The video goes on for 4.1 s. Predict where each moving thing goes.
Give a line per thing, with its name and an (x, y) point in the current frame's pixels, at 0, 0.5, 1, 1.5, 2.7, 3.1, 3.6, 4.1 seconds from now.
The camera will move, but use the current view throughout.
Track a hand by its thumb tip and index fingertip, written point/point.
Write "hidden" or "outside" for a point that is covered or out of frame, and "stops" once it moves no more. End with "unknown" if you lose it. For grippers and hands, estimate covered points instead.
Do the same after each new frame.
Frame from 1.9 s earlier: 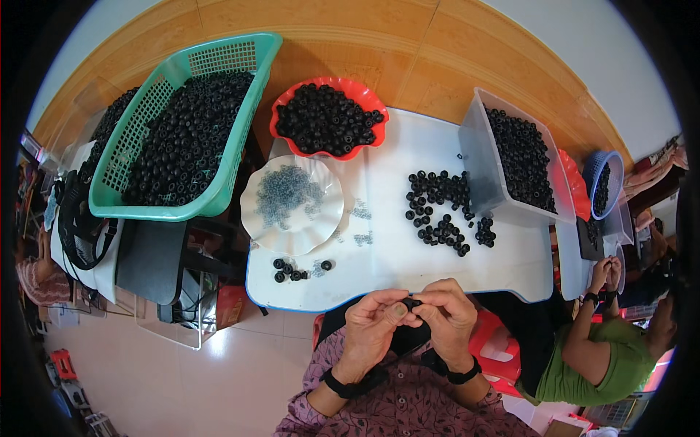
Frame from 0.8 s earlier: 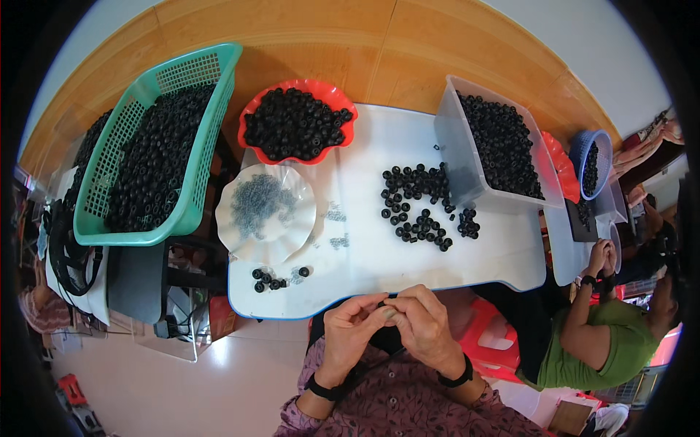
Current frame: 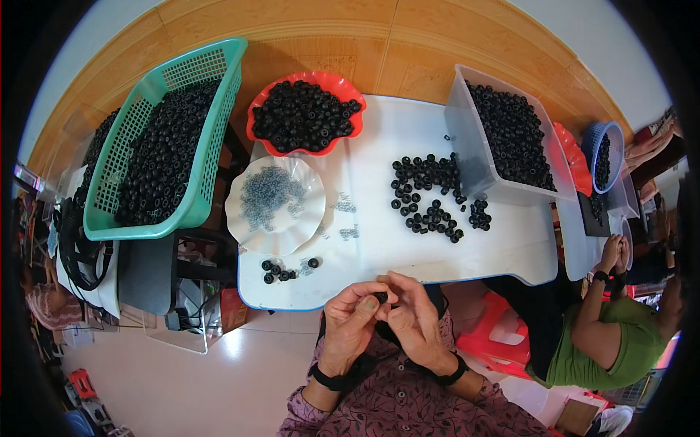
black round cord-lock shell: (381, 297) (375, 300) (387, 294) (396, 289) (406, 275) (405, 276) (406, 281) (410, 287)
left hand: (372, 298)/(382, 285) (366, 301)/(378, 289) (368, 297)/(376, 291) (389, 289)/(397, 279) (399, 273)/(409, 266) (398, 274)/(409, 267) (397, 278)/(411, 272) (402, 284)/(414, 277)
right hand: (384, 312)/(393, 275) (354, 321)/(365, 277) (383, 308)/(376, 293) (403, 289)/(402, 279) (467, 221)/(467, 213) stops

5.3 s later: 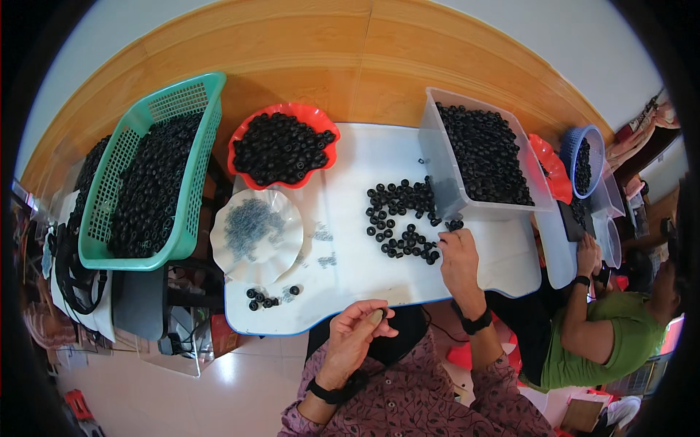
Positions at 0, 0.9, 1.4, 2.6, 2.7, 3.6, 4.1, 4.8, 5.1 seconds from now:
black round cord-lock shell: (383, 314) (377, 309) (377, 311) (376, 307) (376, 307) (367, 309) (370, 312) stops
small black cord-lock plunger: hidden (395, 302) (386, 303) (383, 302) (383, 302) (381, 311) stops
left hand: (375, 313)/(386, 304) (367, 309)/(378, 299) (368, 311)/(379, 299) (367, 310)/(375, 297) (367, 310)/(376, 297) (356, 309)/(367, 298) (358, 314)/(368, 301) (364, 318)/(369, 303) (366, 318)/(370, 303)
right hand: (443, 243)/(443, 234) (398, 305)/(397, 297) (390, 308)/(387, 297) (385, 308)/(390, 288) (386, 307)/(390, 289) (384, 314)/(384, 304) (388, 316)/(388, 306) stops

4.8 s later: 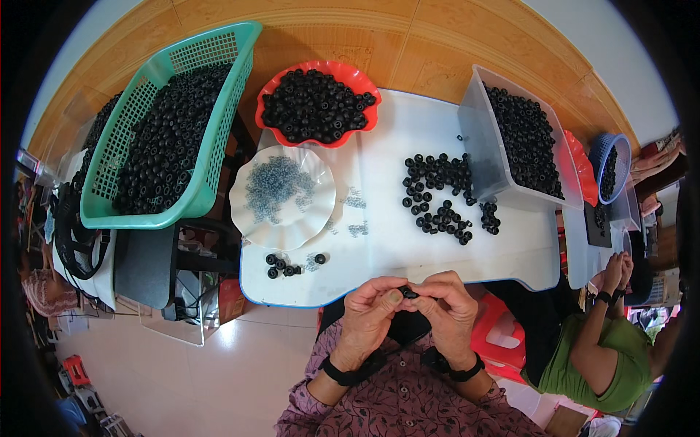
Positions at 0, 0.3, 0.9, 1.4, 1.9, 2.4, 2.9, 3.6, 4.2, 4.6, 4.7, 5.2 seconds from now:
right hand: (413, 300)/(418, 289) (415, 299)/(419, 288) (418, 295)/(420, 285) (419, 295)/(422, 285) (417, 295)/(420, 285) (416, 295)/(422, 287) (415, 296)/(421, 288) (414, 302)/(421, 293) (413, 307)/(418, 296) (418, 300)/(419, 282) (409, 305)/(414, 279) (377, 316)/(391, 278)

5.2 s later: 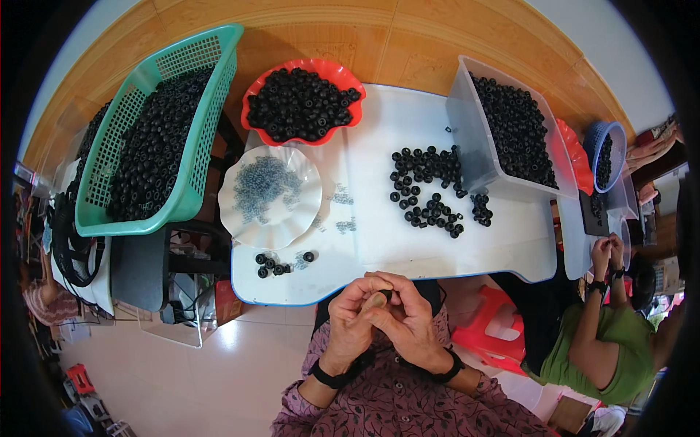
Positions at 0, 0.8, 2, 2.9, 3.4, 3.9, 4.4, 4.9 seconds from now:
black round cord-lock shell: (386, 295) (355, 207) hidden hidden hidden hidden hidden hidden
left hand: (382, 298)/(388, 285) (347, 199)/(357, 210) (340, 242)/(341, 234) (334, 245)/(333, 239) (343, 231)/(342, 221) (341, 232)/(341, 229) (333, 233)/(328, 228) (408, 256)/(412, 267)
right hand: (367, 313)/(380, 274) (396, 301)/(398, 288) (506, 431)/(504, 423) outside/(540, 429) (558, 422)/(544, 418) (512, 405)/(500, 405) (450, 271)/(449, 269) (427, 270)/(424, 256)

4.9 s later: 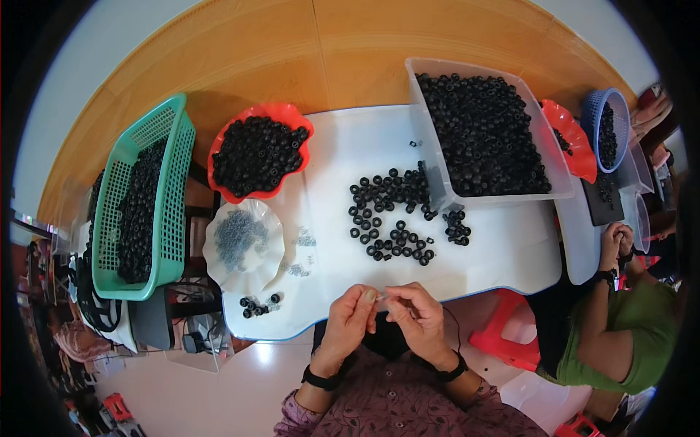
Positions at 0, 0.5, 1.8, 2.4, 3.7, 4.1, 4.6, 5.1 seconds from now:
small metal spring: (382, 297) (387, 298) hidden hidden (395, 293) (386, 314) (376, 328) (377, 331)
black round cord-lock shell: hidden hidden hidden (388, 253) (370, 293) (363, 310) (367, 323) (371, 332)
left hand: (372, 292)/(380, 301) (380, 296)/(385, 305) (382, 261)/(384, 241) (390, 257)/(387, 245) (357, 293)/(370, 280) (360, 315)/(364, 295) (360, 330)/(365, 313) (367, 336)/(372, 319)
right hand: (392, 304)/(388, 291) (392, 303)/(393, 296) (407, 288)/(410, 284) (405, 288)/(407, 283) (403, 295)/(406, 290) (396, 317)/(398, 310) (386, 331)/(385, 324) (384, 334)/(384, 328)

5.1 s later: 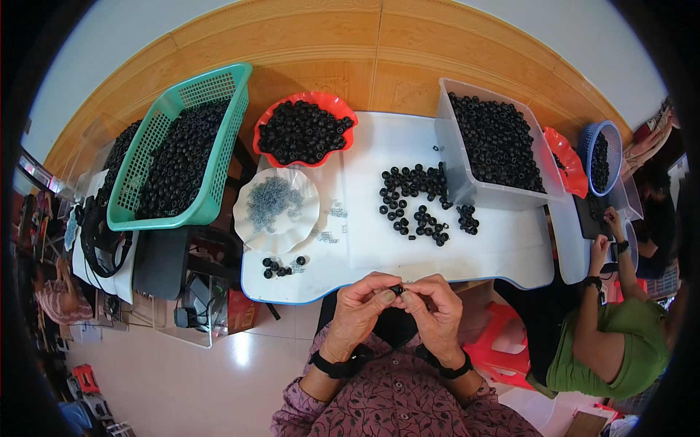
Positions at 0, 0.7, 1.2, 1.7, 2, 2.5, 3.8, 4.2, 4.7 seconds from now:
small black cord-lock plunger: (411, 237) (411, 237) (411, 237) (411, 237) (412, 237) (415, 247) (404, 284) (400, 286) (397, 288)
left hand: (392, 295)/(398, 279) (385, 298)/(394, 286) (395, 303)/(403, 294) (385, 285)/(396, 278) (385, 283)/(395, 277) (384, 281)/(393, 275) (383, 285)/(397, 275) (383, 289)/(393, 276) (384, 293)/(392, 280)
right hand: (407, 294)/(408, 288) (406, 298)/(402, 296) (403, 300)/(405, 300) (424, 264)/(426, 259) (418, 246)/(418, 238) (419, 256)/(420, 248) (407, 292)/(406, 279) (404, 293)/(402, 279) (401, 295)/(400, 283)

